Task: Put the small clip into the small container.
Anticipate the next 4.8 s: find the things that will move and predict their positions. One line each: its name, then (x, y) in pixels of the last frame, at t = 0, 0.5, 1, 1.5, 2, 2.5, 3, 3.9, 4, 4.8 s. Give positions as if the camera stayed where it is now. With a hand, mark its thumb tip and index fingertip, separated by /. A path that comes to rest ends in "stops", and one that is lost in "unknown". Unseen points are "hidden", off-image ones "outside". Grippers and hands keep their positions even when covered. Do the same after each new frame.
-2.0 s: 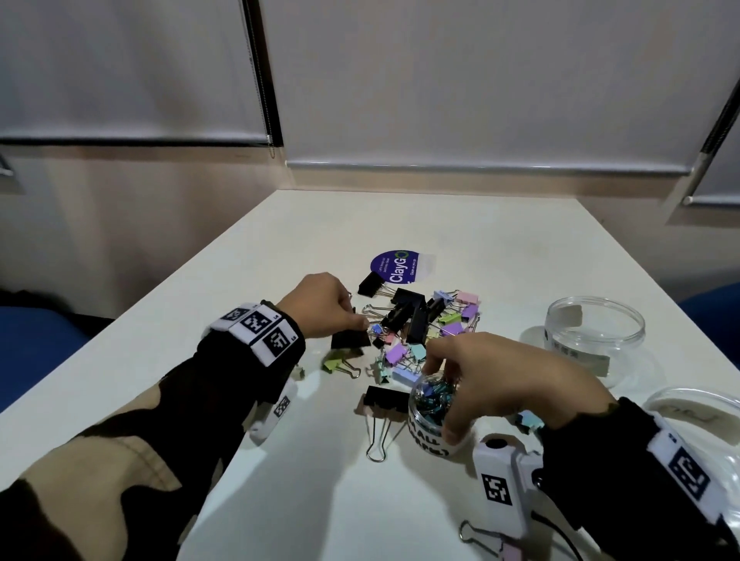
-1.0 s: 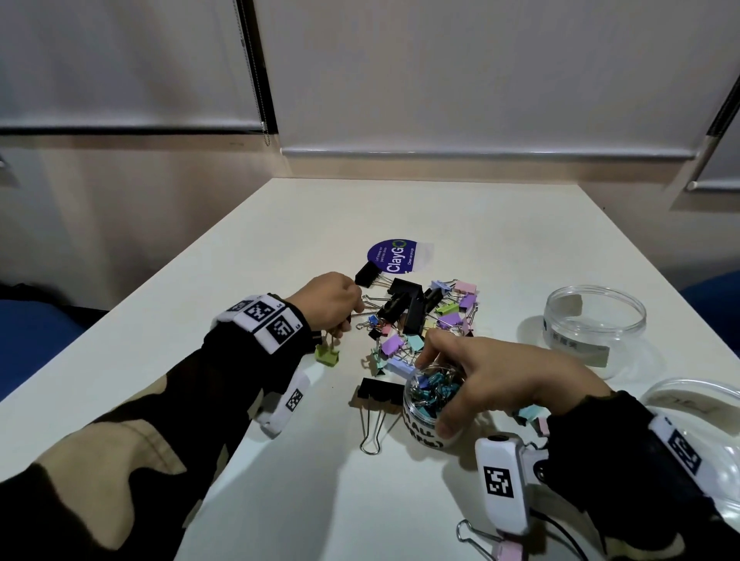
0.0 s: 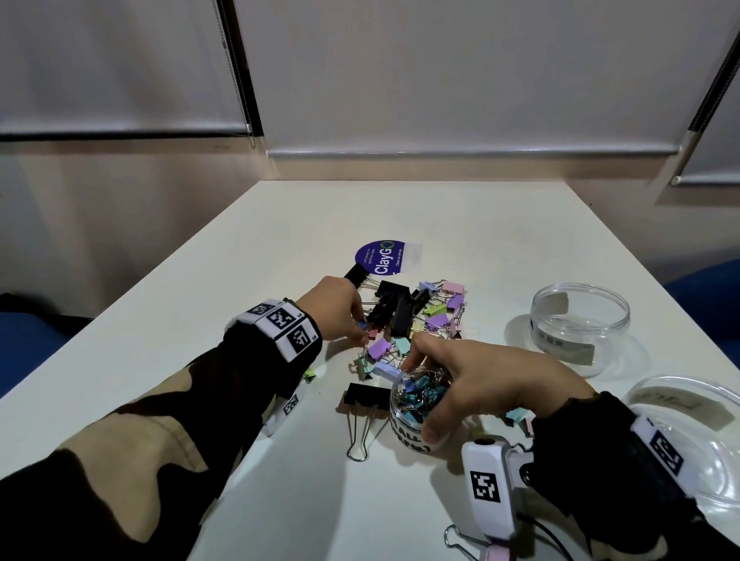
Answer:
small blue binder clip: hidden hidden (351, 327) (405, 354) hidden hidden hidden hidden hidden hidden
left hand: (369, 338)/(361, 320) (364, 340)/(361, 328) (351, 338)/(358, 337) (399, 353)/(406, 341) (351, 339)/(362, 333) (360, 315)/(360, 321) (375, 328)/(375, 330) (373, 339)/(369, 331) (376, 343)/(374, 334) (432, 393)/(443, 370)
right hand: (423, 442)/(405, 374) (422, 441)/(404, 374) (420, 442)/(405, 373) (418, 445)/(408, 373) (424, 440)/(415, 373) (422, 440)/(413, 371) (422, 440)/(413, 371) (423, 439)/(413, 371) (423, 440)/(413, 371) (421, 427)/(427, 372)

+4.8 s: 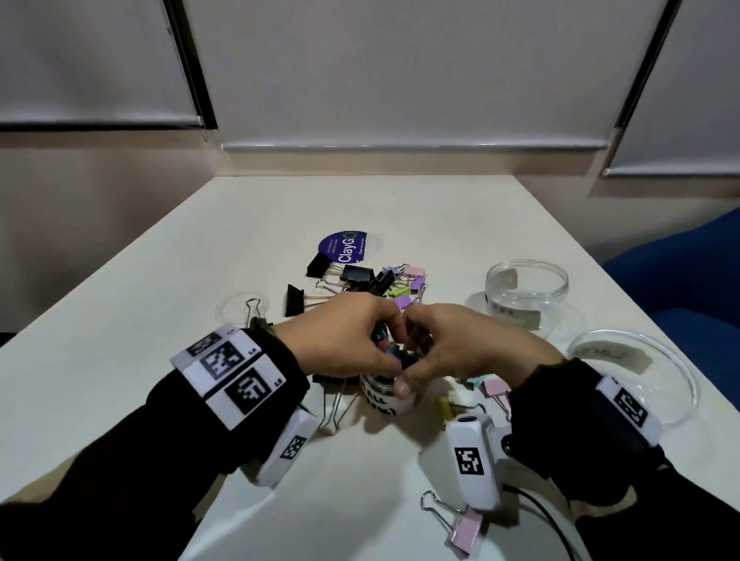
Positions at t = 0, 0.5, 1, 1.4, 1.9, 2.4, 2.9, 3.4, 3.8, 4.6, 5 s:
small clear container labelled SMALL: (387, 382) (394, 378) (393, 378) (395, 380) (398, 380) (390, 376) (360, 364) (358, 359) (368, 357) (378, 360) (378, 364)
large black binder clip: (369, 301) (369, 301) (369, 301) (369, 301) (369, 301) (399, 310) (400, 311) (416, 309) (429, 307) stops
left hand: (399, 363)/(408, 342) (413, 356)/(428, 335) (418, 401)/(423, 333) (420, 406)/(425, 344) (419, 391)/(407, 345) (408, 387)/(393, 346) (372, 382)/(359, 339) (369, 386)/(359, 339) (375, 387)/(365, 334) (379, 390)/(370, 338) (386, 392)/(375, 334)
right hand: (390, 396)/(393, 346) (477, 340)/(483, 317) (482, 380)/(479, 365) (442, 296)/(416, 272) (402, 302)/(375, 283) (392, 312)/(387, 296) (406, 306)/(384, 306) (395, 316)/(391, 309) (430, 257)/(415, 259) (431, 281)/(427, 281) (385, 279)/(355, 285)

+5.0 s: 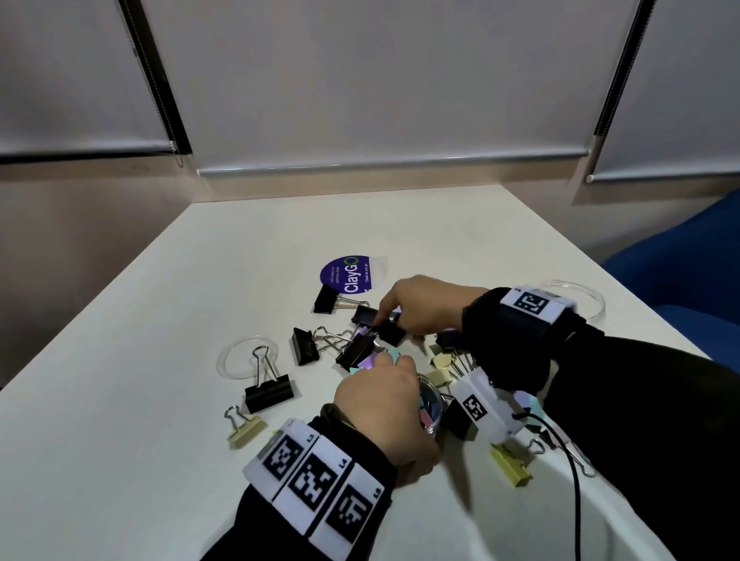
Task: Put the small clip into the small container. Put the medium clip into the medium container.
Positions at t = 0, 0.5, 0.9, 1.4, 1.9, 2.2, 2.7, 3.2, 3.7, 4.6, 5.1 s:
small clear container labelled SMALL: (417, 414) (420, 411) (419, 415) (422, 409) (420, 407) (356, 406) (212, 363) (206, 343) (251, 332) (236, 329) (226, 334)
left hand: (432, 448)/(407, 378) (429, 458)/(407, 390) (430, 445)/(406, 379) (440, 449)/(423, 377) (446, 441)/(411, 349) (389, 417)/(353, 335) (248, 374)/(205, 300) (237, 351)/(198, 318) (273, 335)/(238, 304) (256, 341)/(216, 312) (324, 353)/(300, 306)
right hand: (408, 313)/(373, 321) (443, 309)/(429, 295) (401, 341)/(358, 338) (482, 301)/(462, 300) (487, 321)/(471, 320) (354, 331)/(331, 319) (420, 420)/(403, 413) (425, 467)/(383, 431) (407, 467)/(398, 429) (409, 464)/(410, 439) (573, 314)/(566, 307)

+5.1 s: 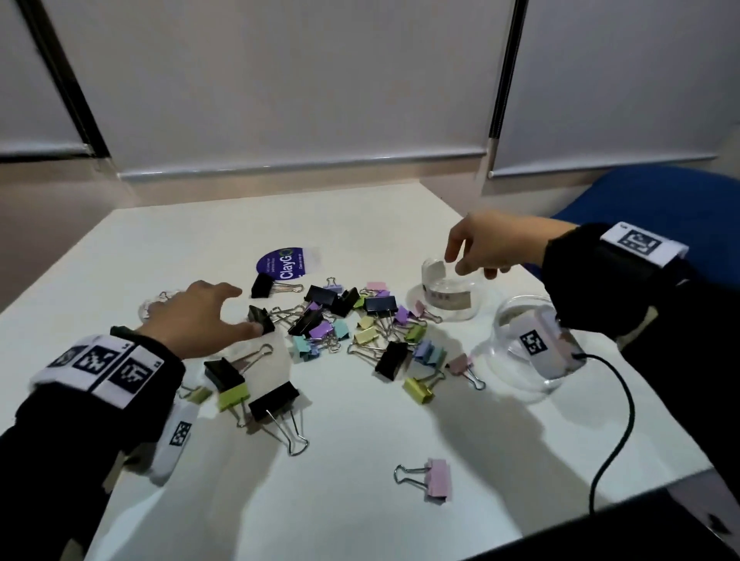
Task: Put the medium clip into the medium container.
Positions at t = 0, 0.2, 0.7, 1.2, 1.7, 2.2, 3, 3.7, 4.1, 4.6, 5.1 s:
clear container labelled MEDIUM: (451, 283) (451, 283) (453, 284) (431, 254) (272, 347) (159, 450) (156, 476) (178, 451) (172, 462) (161, 471) (184, 459)
lime green binder clip: (232, 397) (232, 397) (232, 397) (232, 397) (232, 397) (232, 397) (202, 387) (170, 376) (165, 445) stops
pale yellow binder clip: (198, 394) (198, 394) (198, 394) (198, 394) (198, 394) (198, 394) (198, 394) (198, 394) (198, 394) (191, 408) (184, 425)
left hand: (263, 326)/(239, 289) (297, 333)/(278, 299) (305, 333)/(293, 308) (308, 322)/(303, 287) (291, 399)/(259, 268) (201, 470)/(160, 376) (200, 480)/(161, 374) (203, 477)/(149, 378) (195, 488)/(158, 388) (157, 519)/(183, 388) (186, 495)/(187, 399)
right hand: (458, 270)/(453, 266) (486, 313)/(502, 303) (462, 280)/(451, 274) (453, 256)/(444, 262) (335, 313)/(321, 332) (264, 394)/(240, 394) (245, 412)/(237, 401) (171, 388)/(163, 384) (170, 366)/(165, 354) (188, 399)/(183, 403) (175, 421)/(163, 425)

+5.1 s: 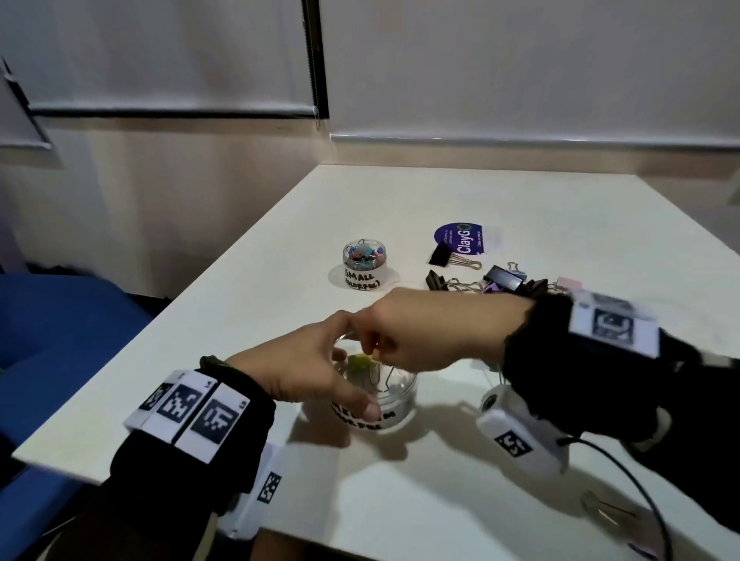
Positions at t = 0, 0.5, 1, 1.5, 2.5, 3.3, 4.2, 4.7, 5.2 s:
clear container labelled MEDIUM: (375, 385) (377, 391) (402, 387) (461, 401) (483, 404) (488, 398) (496, 400) (511, 404) (516, 401)
lime green binder clip: (360, 363) (360, 363) (389, 372) (458, 391) (538, 411) stops
yellow binder clip: (622, 419) (622, 419) (622, 419) (623, 418) (625, 417) (588, 350) (570, 449) stops
dusty pink binder clip: (683, 410) (683, 410) (683, 410) (683, 410) (683, 410) (683, 410) (683, 410) (618, 375) (536, 332)
left hand: (382, 417)/(378, 335) (380, 422)/(382, 334) (417, 432)/(417, 321) (480, 446)/(477, 334) (501, 459)/(496, 341) (501, 440)/(502, 337) (503, 449)/(511, 343) (538, 457)/(518, 336) (524, 450)/(522, 352)
right hand: (376, 350)/(364, 350) (380, 331)/(369, 332) (527, 439)/(533, 406) (607, 470)/(590, 441) (624, 408)/(599, 408) (537, 353)/(547, 339) (556, 322)/(533, 327) (721, 452)/(722, 434) (529, 333)/(549, 342)

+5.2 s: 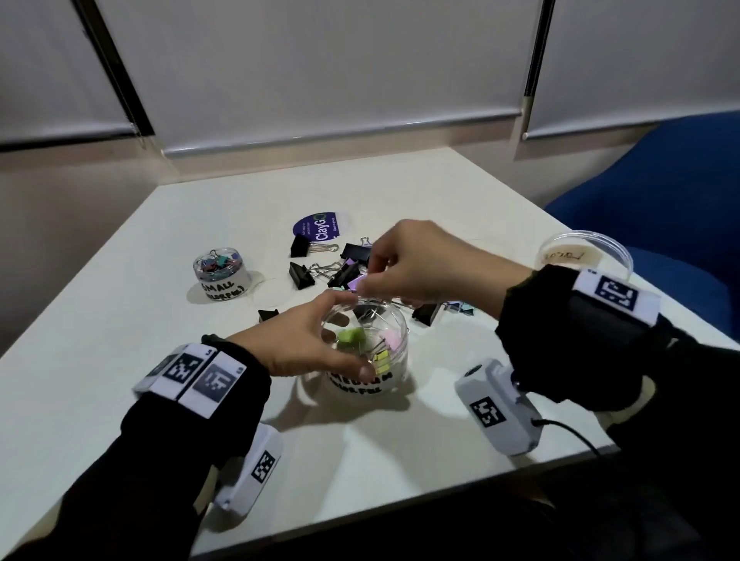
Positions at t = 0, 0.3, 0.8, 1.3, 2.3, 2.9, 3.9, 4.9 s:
clear container labelled MEDIUM: (365, 347) (366, 349) (368, 348) (366, 350) (375, 346) (375, 344) (379, 342) (411, 347)
dusty pink binder clip: (361, 283) (365, 304) (371, 335) stops
teal binder clip: (470, 302) (470, 302) (470, 302) (437, 309) (363, 324) hidden hidden hidden
left hand: (372, 381)/(368, 306) (369, 373)/(365, 305) (376, 377)/(364, 300) (378, 381)/(368, 301) (366, 380)/(364, 303) (368, 381)/(365, 308) (376, 379)/(379, 289) (373, 302)/(384, 290)
right hand: (358, 286)/(376, 289) (360, 310)/(362, 310) (424, 254)/(420, 244) (492, 324)/(480, 300) (364, 326)/(360, 316) (355, 334)/(357, 332) (459, 293)/(457, 284) (460, 269)/(435, 261)

